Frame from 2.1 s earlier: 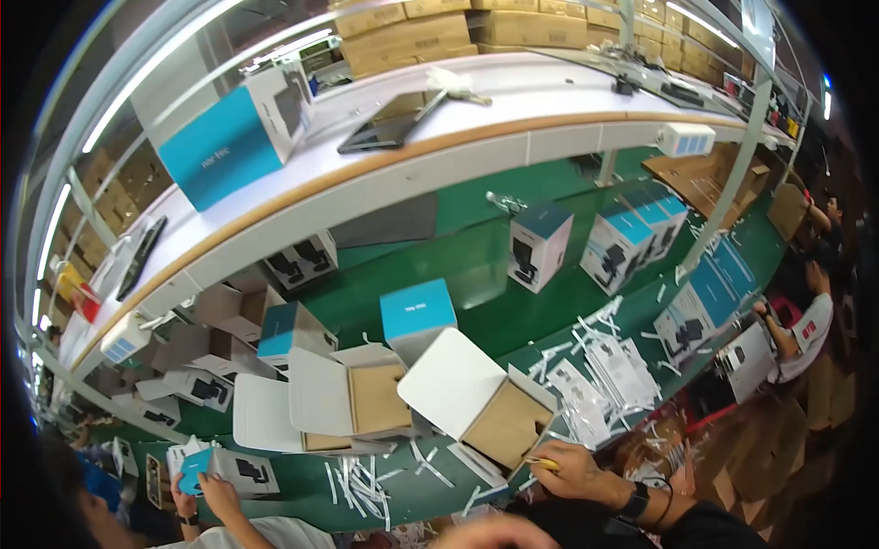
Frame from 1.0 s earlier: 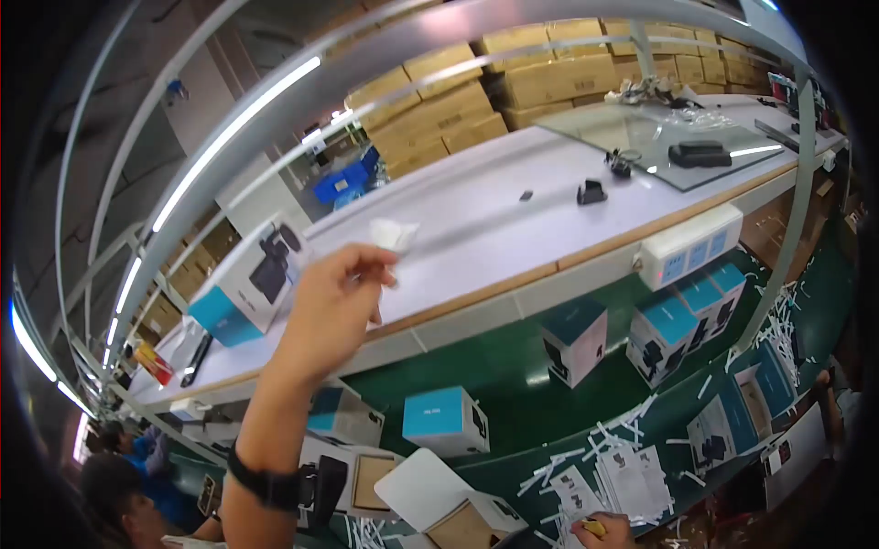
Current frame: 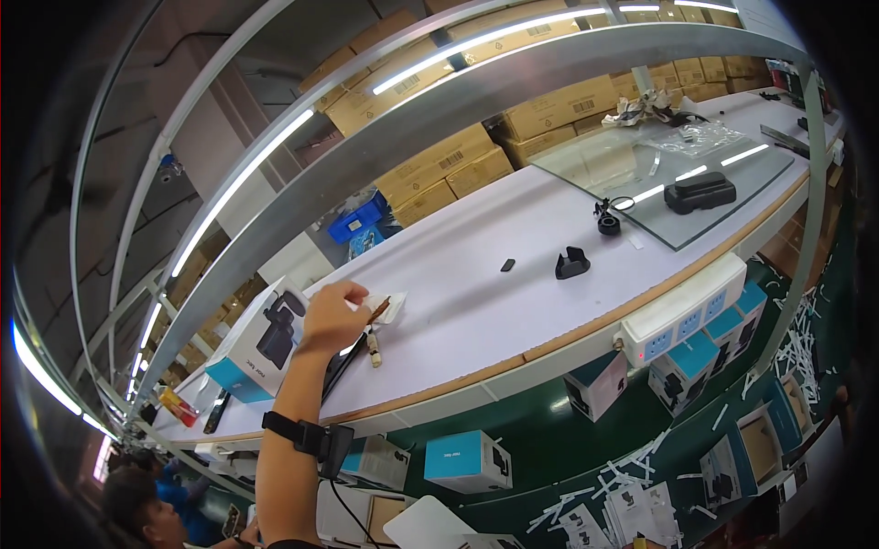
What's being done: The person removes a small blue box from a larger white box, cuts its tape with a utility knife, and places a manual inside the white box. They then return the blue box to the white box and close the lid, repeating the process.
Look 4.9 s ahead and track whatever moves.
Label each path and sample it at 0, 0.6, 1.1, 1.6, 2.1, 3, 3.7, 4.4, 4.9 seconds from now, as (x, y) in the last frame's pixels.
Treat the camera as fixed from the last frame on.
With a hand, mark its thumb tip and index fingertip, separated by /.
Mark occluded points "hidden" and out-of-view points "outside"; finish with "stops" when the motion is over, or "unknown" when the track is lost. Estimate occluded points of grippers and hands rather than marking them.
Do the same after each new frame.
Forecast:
yellow utility knife: outside outside (512, 545) outside outside outside outside outside outside
white product box with blue lid: (446, 535) (446, 535) outside outside outside outside outside stops
left hand: (360, 306)/(362, 294) outside outside outside outside outside outside outside outside
right hand: outside/(632, 546) outside outside/(501, 545) outside outside outside outside outside outside

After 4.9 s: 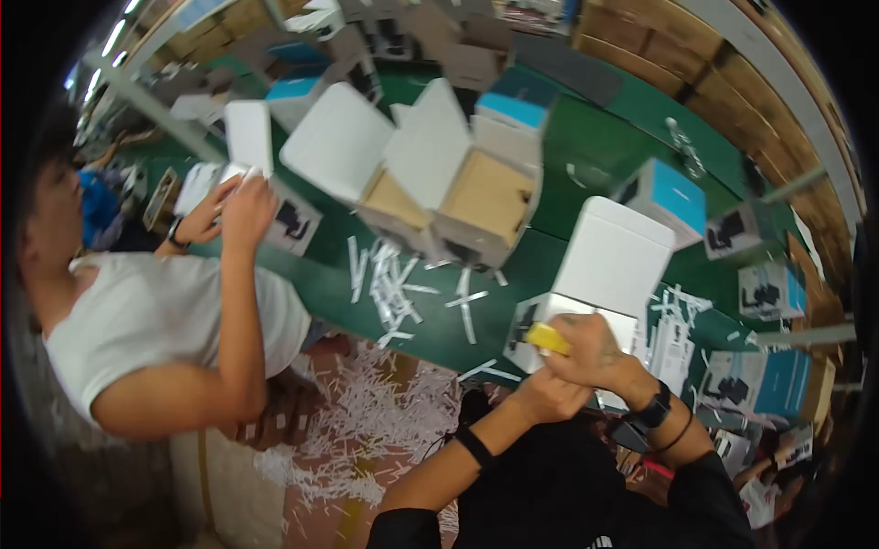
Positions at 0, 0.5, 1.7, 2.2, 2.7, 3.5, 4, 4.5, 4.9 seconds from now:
yellow utility knife: (545, 338) (691, 363) (658, 412) (605, 423) (618, 404) (602, 414) (634, 383) (624, 388) (603, 412)
white product box with blue lid: (591, 302) (576, 309) (600, 352) (603, 355) (592, 350) (590, 345) (594, 344) (596, 342) (590, 348)
left hand: (587, 390)/(590, 379) (615, 377)/(611, 358) (581, 383)/(582, 358) (586, 382)/(590, 363) (581, 380)/(582, 357) (577, 382)/(577, 364) (572, 399)/(569, 382) (561, 382)/(575, 339) (550, 389)/(575, 347)
right hand: (546, 353)/(551, 336) (690, 375)/(689, 349) (648, 416)/(643, 408) (603, 423)/(591, 418) (604, 404)/(617, 398) (594, 426)/(609, 417) (611, 394)/(632, 363) (601, 388)/(623, 367) (598, 401)/(610, 383)

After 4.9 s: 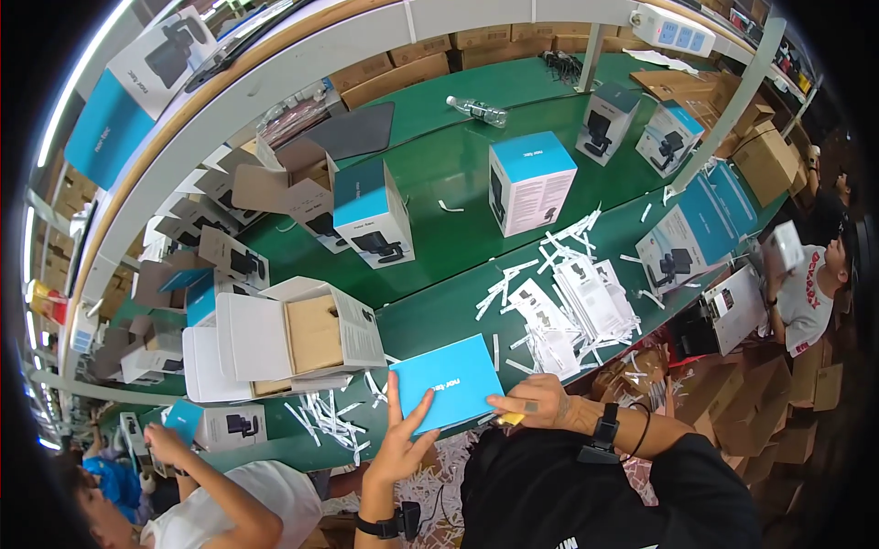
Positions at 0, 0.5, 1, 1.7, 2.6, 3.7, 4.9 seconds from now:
yellow utility knife: (511, 417) (507, 417) (566, 359) (624, 316) (624, 302) (429, 438) (507, 391)
white product box with blue lid: (446, 384) (447, 376) (490, 330) (504, 162) stops
white product box with blue lid: (295, 195) (295, 195) (295, 195) (295, 195) (377, 255) (422, 384) (438, 386)
white product box with blue lid: (372, 213) (372, 213) (372, 213) (406, 204) (437, 193) stops
white paper manual: hidden hidden hidden (589, 296) (585, 282) (476, 437) hidden
left hand: (442, 434)/(431, 394) (473, 423)/(462, 374) (453, 397)/(452, 319) (417, 165)/(396, 148) (381, 304)/(373, 301) (436, 455)/(435, 459) (494, 445)/(456, 396)
right hand: (506, 408)/(488, 396) (496, 416)/(485, 404) (546, 367)/(548, 347) (611, 326)/(618, 325) (607, 311)/(611, 308) (456, 436)/(449, 429) (514, 393)/(513, 390)

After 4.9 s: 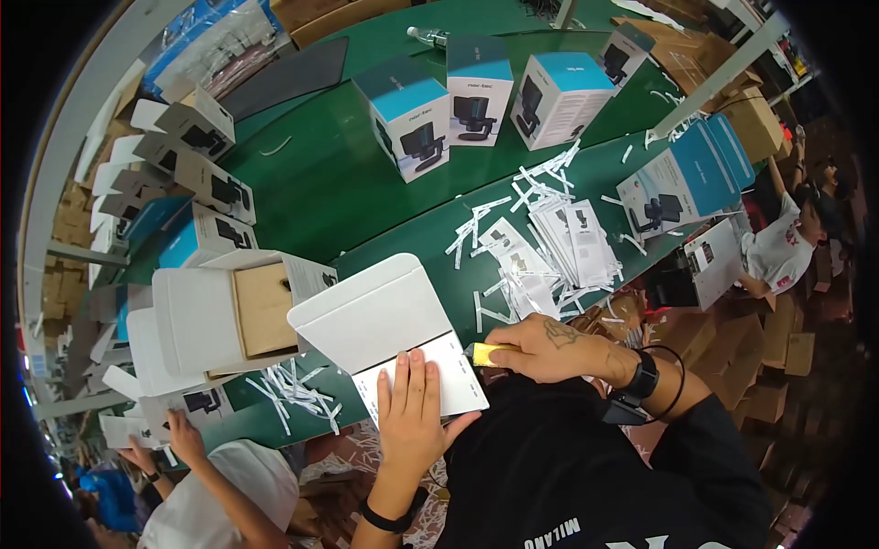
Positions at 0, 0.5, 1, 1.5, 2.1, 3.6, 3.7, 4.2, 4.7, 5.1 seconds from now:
yellow utility knife: (486, 355) (471, 360) (572, 320) (391, 395) (360, 409) (493, 392) (494, 399) (498, 391) (492, 393) (475, 386)
white product box with blue lid: (405, 354) (401, 353) (402, 362) (394, 346) (394, 340) (409, 348) (412, 352) (418, 338) stops
left hand: (475, 416)/(428, 364) (475, 417)/(426, 368) (460, 421)/(436, 391) (446, 430)/(443, 409) (443, 430)/(443, 414) (429, 401)/(416, 373) (428, 401)/(414, 374) (430, 392)/(414, 367) (440, 391)/(421, 368) (438, 387)/(420, 364)
right hand: (495, 359)/(493, 354) (468, 368)/(482, 351) (565, 347)/(570, 317) (396, 401)/(394, 383) (365, 418)/(361, 405) (492, 404)/(496, 411) (488, 406)/(491, 413) (491, 399)/(497, 407) (485, 385)/(478, 391) (467, 398)/(482, 381)

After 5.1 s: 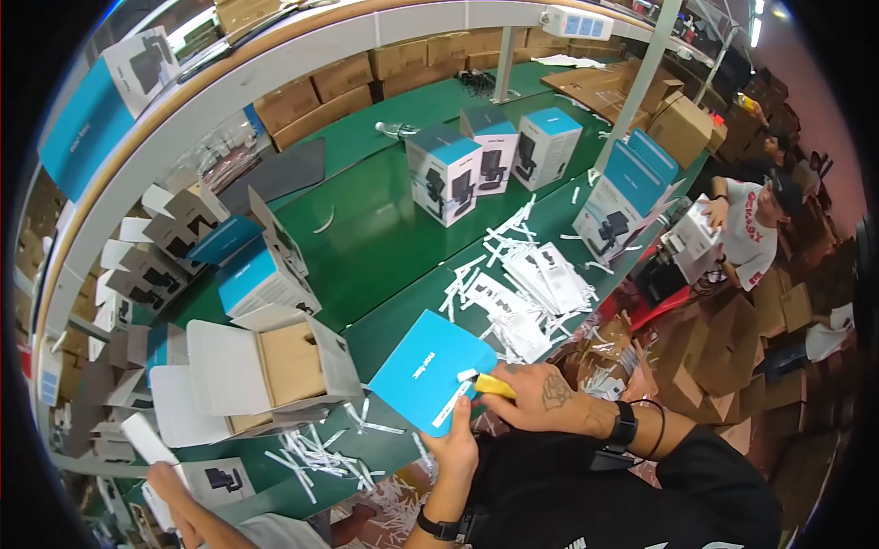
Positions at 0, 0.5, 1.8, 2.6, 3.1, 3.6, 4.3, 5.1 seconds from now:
yellow utility knife: (492, 386) (568, 343) (498, 388) (493, 373) (553, 254) (568, 267) (584, 230) (545, 345)
white product box with blue lid: (431, 372) (433, 371) (422, 376) (433, 369) (422, 172) (440, 170) stops
white product box with blue lid: (261, 236) (261, 236) (261, 236) (261, 236) (261, 236) (261, 236) (424, 245) (408, 374)
white paper manual: hidden hidden (552, 277) (552, 277) (545, 272) (559, 279) (518, 228) (467, 393)
left hand: (460, 401)/(440, 385) (462, 399)/(446, 382) (426, 426)/(398, 390) (429, 413)/(404, 348) (425, 191)/(385, 170) (256, 223)/(250, 210) (364, 315)/(380, 291) (450, 444)/(417, 426)
right hand: (488, 397)/(497, 381) (528, 354)/(540, 350) (482, 394)/(467, 372) (481, 388)/(472, 367) (540, 270)/(550, 253) (557, 279)/(564, 266) (548, 239)/(550, 195) (516, 368)/(500, 355)

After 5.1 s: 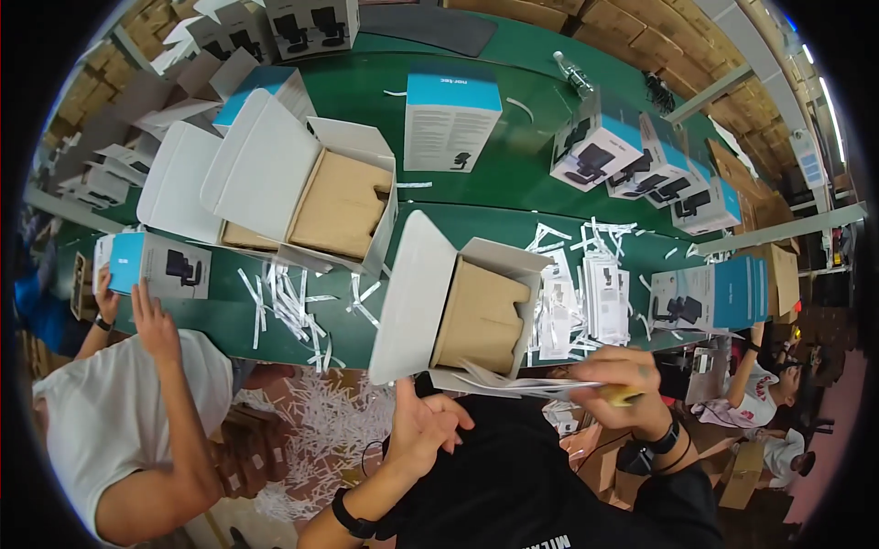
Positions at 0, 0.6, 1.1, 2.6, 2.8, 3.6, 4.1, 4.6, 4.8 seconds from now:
yellow utility knife: (618, 394) (594, 396) (628, 301) (522, 326) (519, 336) (539, 311) (511, 309) (647, 297) (653, 248)
white product box with blue lid: (467, 313) (458, 321) (446, 303) (467, 284) (467, 282) (557, 286) (556, 286) (555, 285) (550, 279)
left hand: (449, 406)/(424, 359) (429, 418)/(368, 371) (414, 369)/(355, 325) (480, 370)/(488, 328) (480, 369)/(489, 326) (548, 371)/(562, 347) (537, 373)/(558, 349) (554, 362)/(567, 339) (552, 361)/(562, 331)
right hand: (571, 388)/(577, 372) (568, 395)/(561, 373) (580, 304)/(588, 275) (515, 334)/(534, 320) (512, 343)/(528, 332) (544, 315)/(545, 307) (511, 319)/(516, 305) (644, 295)/(668, 270) (645, 251)/(670, 220)

